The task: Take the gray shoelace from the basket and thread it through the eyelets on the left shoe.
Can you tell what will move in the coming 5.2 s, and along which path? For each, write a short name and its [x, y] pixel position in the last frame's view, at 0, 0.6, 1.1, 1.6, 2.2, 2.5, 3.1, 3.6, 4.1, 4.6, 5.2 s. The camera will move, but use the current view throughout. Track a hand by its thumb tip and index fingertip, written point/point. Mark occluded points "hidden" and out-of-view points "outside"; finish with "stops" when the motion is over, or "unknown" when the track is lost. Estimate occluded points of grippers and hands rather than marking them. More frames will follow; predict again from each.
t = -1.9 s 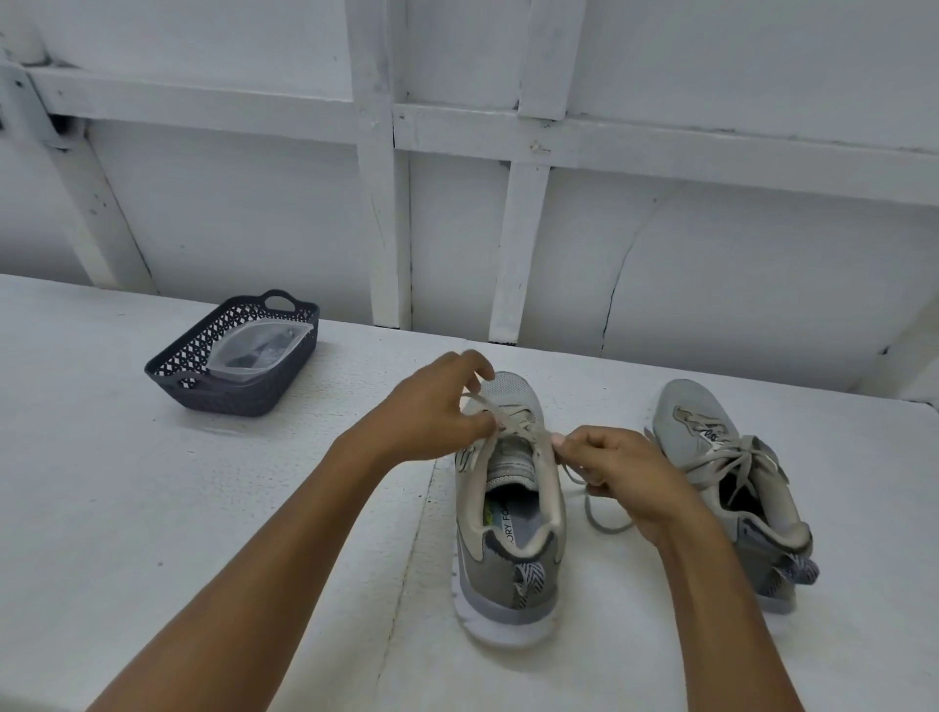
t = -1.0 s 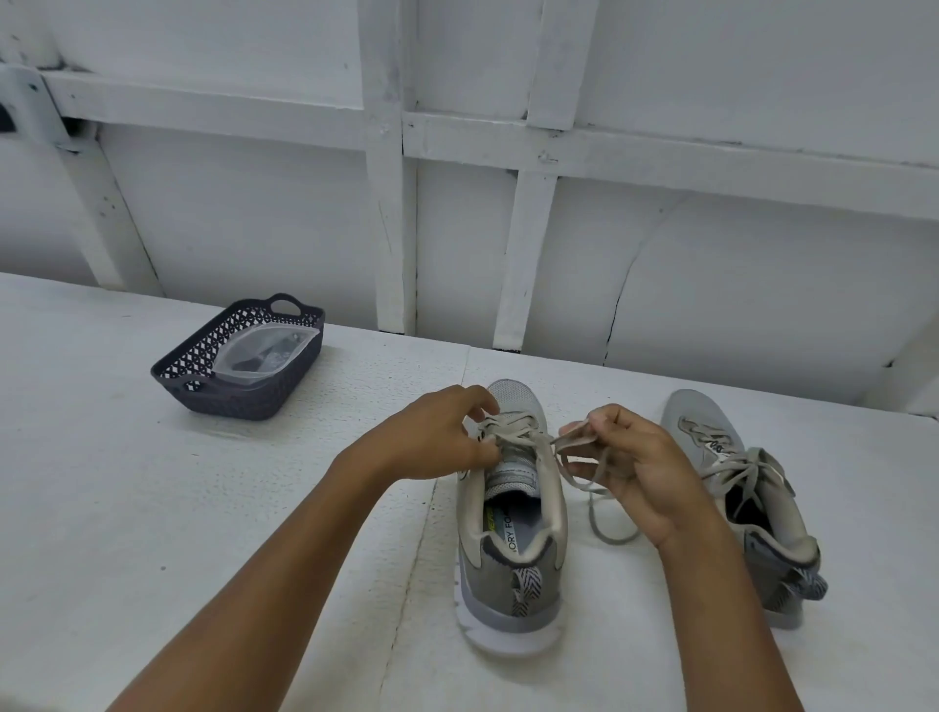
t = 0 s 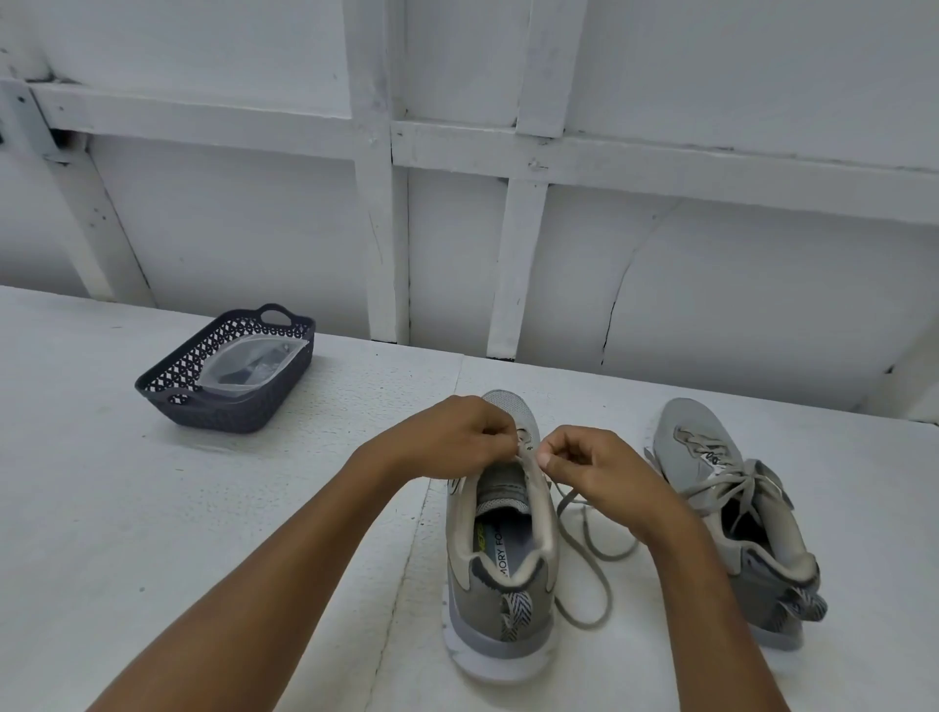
gray shoelace: [552, 484] [564, 506] [561, 493] [553, 467] [547, 456] [567, 447] [533, 440] [509, 448] [485, 448] stops
left hand: [514, 440]/[500, 458] [530, 453]/[527, 458] [509, 432]/[507, 454] [511, 449]/[512, 456] [501, 414]/[512, 420] [586, 391]/[590, 411] [498, 394]/[476, 409] [467, 449]/[465, 468] [462, 452]/[467, 471] [464, 453]/[467, 470] [469, 444]/[465, 471]
right hand: [536, 456]/[537, 469] [549, 462]/[563, 473] [536, 452]/[549, 470] [554, 445]/[557, 458] [538, 428]/[552, 453] [594, 335]/[590, 372] [624, 335]/[645, 363] [526, 431]/[514, 426] [506, 451]/[497, 462] [504, 455]/[507, 463] [492, 455]/[492, 468]

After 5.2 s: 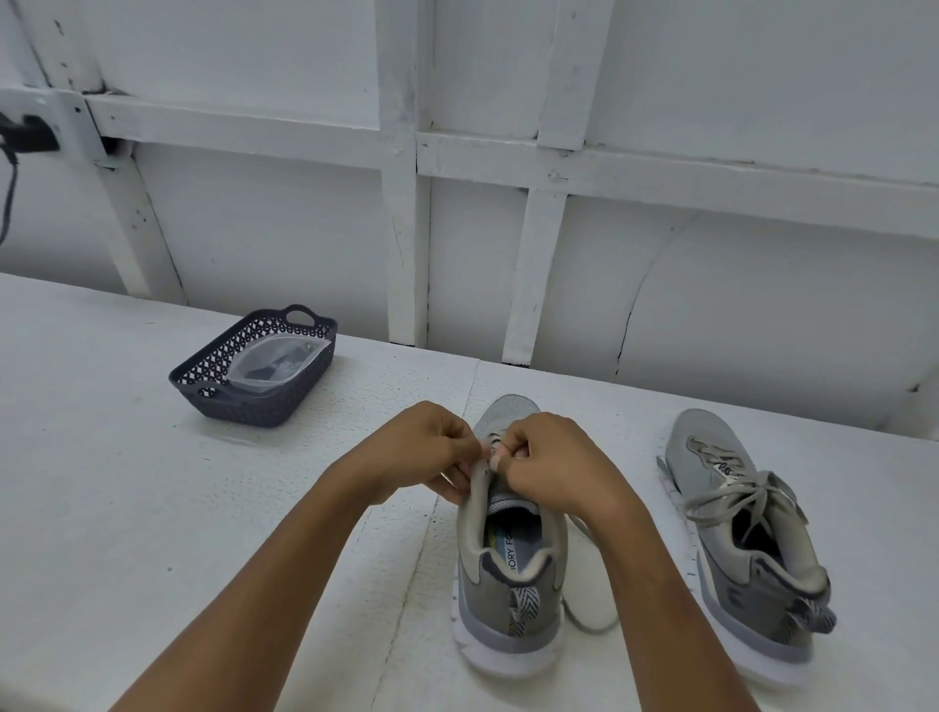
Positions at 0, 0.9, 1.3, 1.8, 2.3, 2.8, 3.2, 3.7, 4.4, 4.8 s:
gray shoelace: [493, 449] [508, 454] [509, 456] [501, 453] [497, 453] [514, 456] [540, 466] [546, 469] [550, 474] [557, 477]
left hand: [483, 445]/[478, 470] [446, 387]/[447, 401] [479, 455]/[474, 453] [462, 411]/[461, 431] [378, 271]/[379, 299] [489, 438]/[503, 440] [522, 449]/[533, 459] [540, 446]/[544, 453] [544, 471]/[535, 472] [548, 465]/[543, 467]
right hand: [504, 456]/[504, 469] [529, 470]/[560, 469] [544, 466]/[558, 469] [529, 454]/[548, 457] [524, 458]/[541, 472] [534, 475]/[549, 472] [550, 470]/[553, 482] [556, 473]/[558, 485] [552, 474]/[553, 484] [556, 474]/[549, 485]

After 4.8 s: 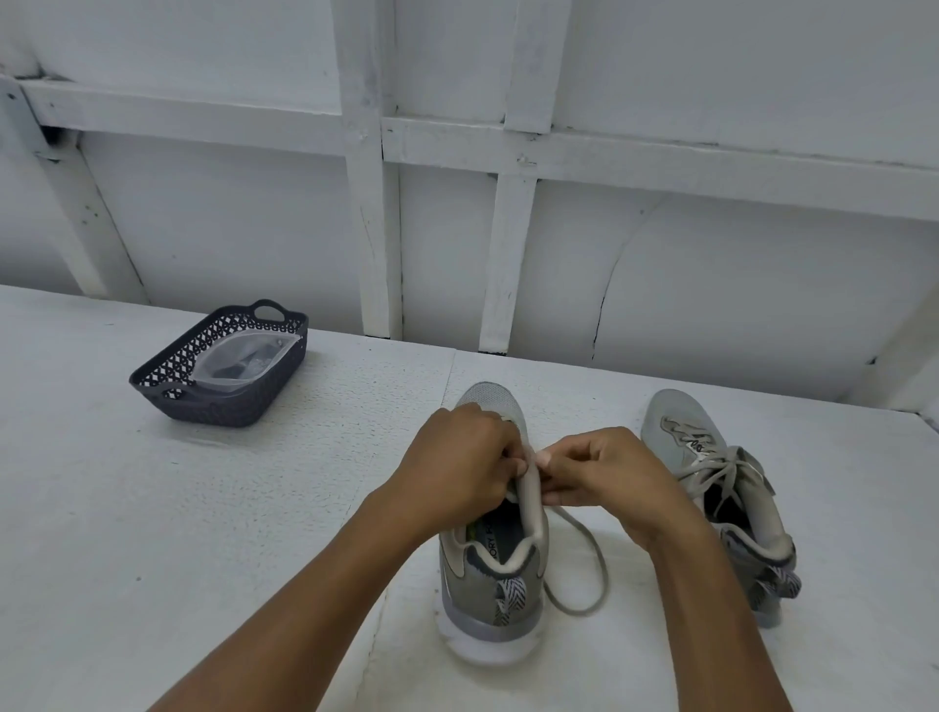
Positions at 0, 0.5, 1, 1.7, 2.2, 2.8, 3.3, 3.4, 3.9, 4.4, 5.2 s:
gray shoelace: [534, 462] [527, 461] [526, 461] [536, 477] [537, 482] [535, 471] [524, 441] [545, 428] [505, 429] [487, 443] [467, 450]
left hand: [525, 451]/[521, 454] [488, 469]/[495, 415] [478, 467]/[482, 412] [505, 439]/[473, 462] [514, 451]/[508, 450] [514, 432]/[507, 427] [503, 406]/[512, 402] [545, 409]/[555, 411] [492, 397]/[481, 411] [461, 453]/[452, 465] [450, 455]/[448, 466]
right hand: [533, 459]/[526, 471] [607, 418]/[610, 415] [580, 414]/[598, 440] [543, 469]/[533, 465] [528, 463]/[528, 464] [546, 441]/[548, 457] [547, 354]/[548, 398] [562, 334]/[554, 378] [592, 336]/[623, 367] [511, 437]/[498, 436] [470, 457]/[466, 441]

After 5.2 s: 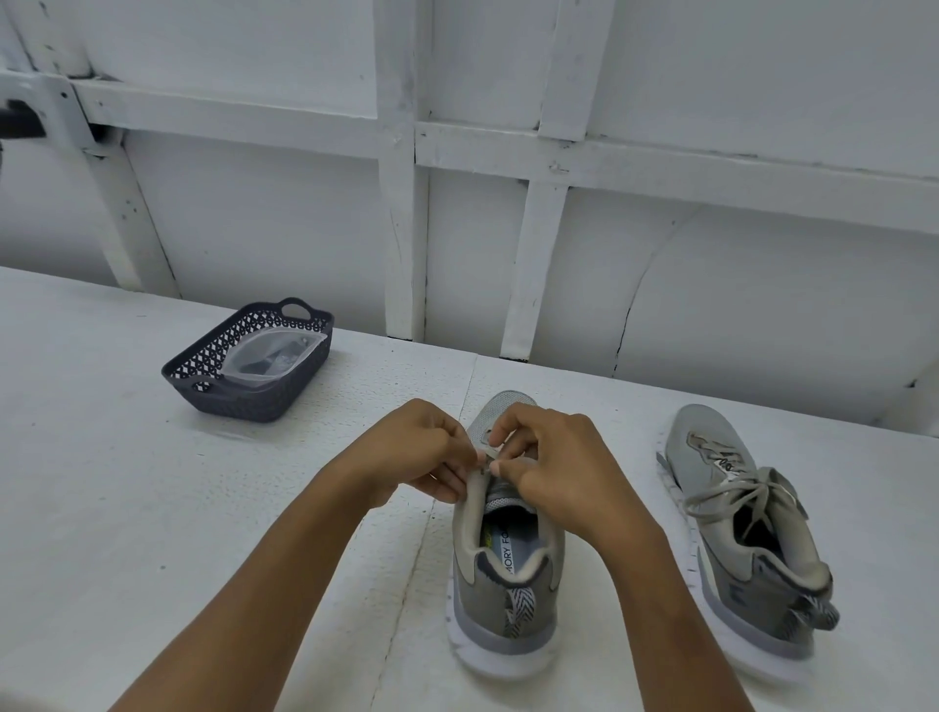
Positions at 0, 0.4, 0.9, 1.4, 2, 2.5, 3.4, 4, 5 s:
gray shoelace: [490, 457] [485, 453] [509, 447] [501, 450] [513, 455] stops
left hand: [472, 461]/[470, 472] [464, 466]/[467, 473] [409, 369]/[407, 374] [432, 384]/[429, 403] [473, 473]/[462, 490] [494, 432]/[502, 434] [488, 430]/[489, 434] [496, 449]/[507, 443] [485, 440]/[490, 448]
right hand: [494, 465]/[490, 448] [482, 467]/[488, 455] [502, 484]/[518, 418] [524, 491]/[560, 495] [563, 482]/[577, 504] [530, 438]/[522, 434] [543, 435]/[536, 446] [532, 460]/[525, 444] [543, 439]/[542, 452]

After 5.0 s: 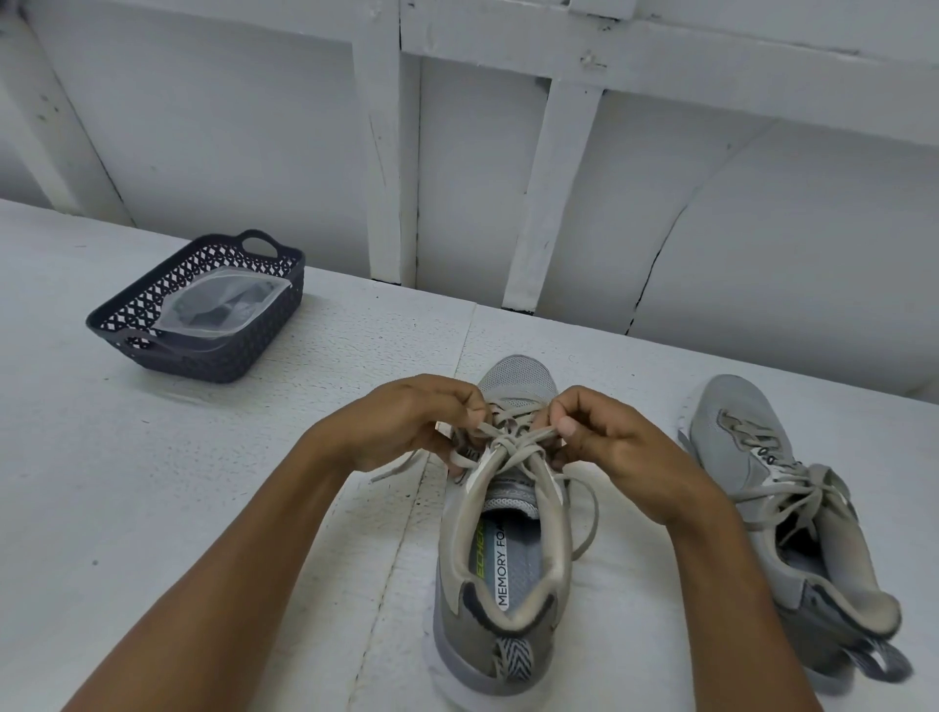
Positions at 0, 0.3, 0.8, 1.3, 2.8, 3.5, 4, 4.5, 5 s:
gray sneaker: [503, 533] [502, 534] [502, 535] [500, 532] [504, 530] [491, 537] [492, 538] [469, 579] [469, 579]
left hand: [482, 424]/[487, 435] [483, 438]/[484, 433] [504, 436]/[501, 439] [497, 426]/[500, 429] [485, 435]/[456, 434] [483, 436]/[485, 434] [487, 439]/[492, 445] [435, 394]/[438, 398] [462, 453]/[454, 455]
right hand: [551, 420]/[549, 436] [535, 444]/[539, 441] [542, 444]/[550, 436] [527, 442]/[528, 442] [566, 421]/[560, 420] [530, 445]/[526, 440] [532, 441]/[533, 449] [568, 412]/[575, 427] [551, 475]/[561, 486]

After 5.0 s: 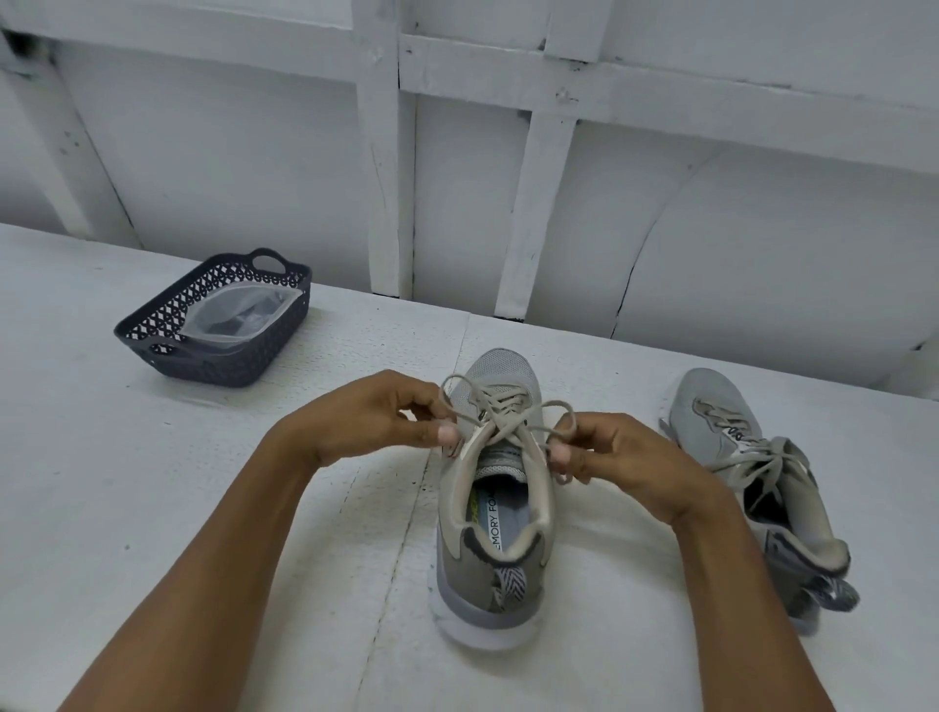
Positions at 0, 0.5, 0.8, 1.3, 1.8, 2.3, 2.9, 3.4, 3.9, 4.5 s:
gray shoelace: [506, 418] [494, 425] [495, 425] [495, 423] [504, 397] [509, 364] [511, 360] [509, 384] [503, 420] [496, 419]
left hand: [465, 434]/[457, 438] [392, 349]/[371, 370] [439, 452]/[422, 464] [458, 425]/[442, 440] [552, 135]/[556, 168] [556, 162]/[578, 195] [541, 283]/[564, 281] [402, 226]/[418, 261] [480, 410]/[484, 402] [453, 356]/[465, 395]
right hand: [545, 451]/[553, 460] [616, 383]/[626, 410] [537, 450]/[554, 483] [585, 320]/[567, 362] [642, 28]/[626, 103] [568, 211]/[528, 276] [555, 264]/[541, 265] [641, 316]/[665, 331] [525, 431]/[534, 440] [563, 365]/[539, 403]

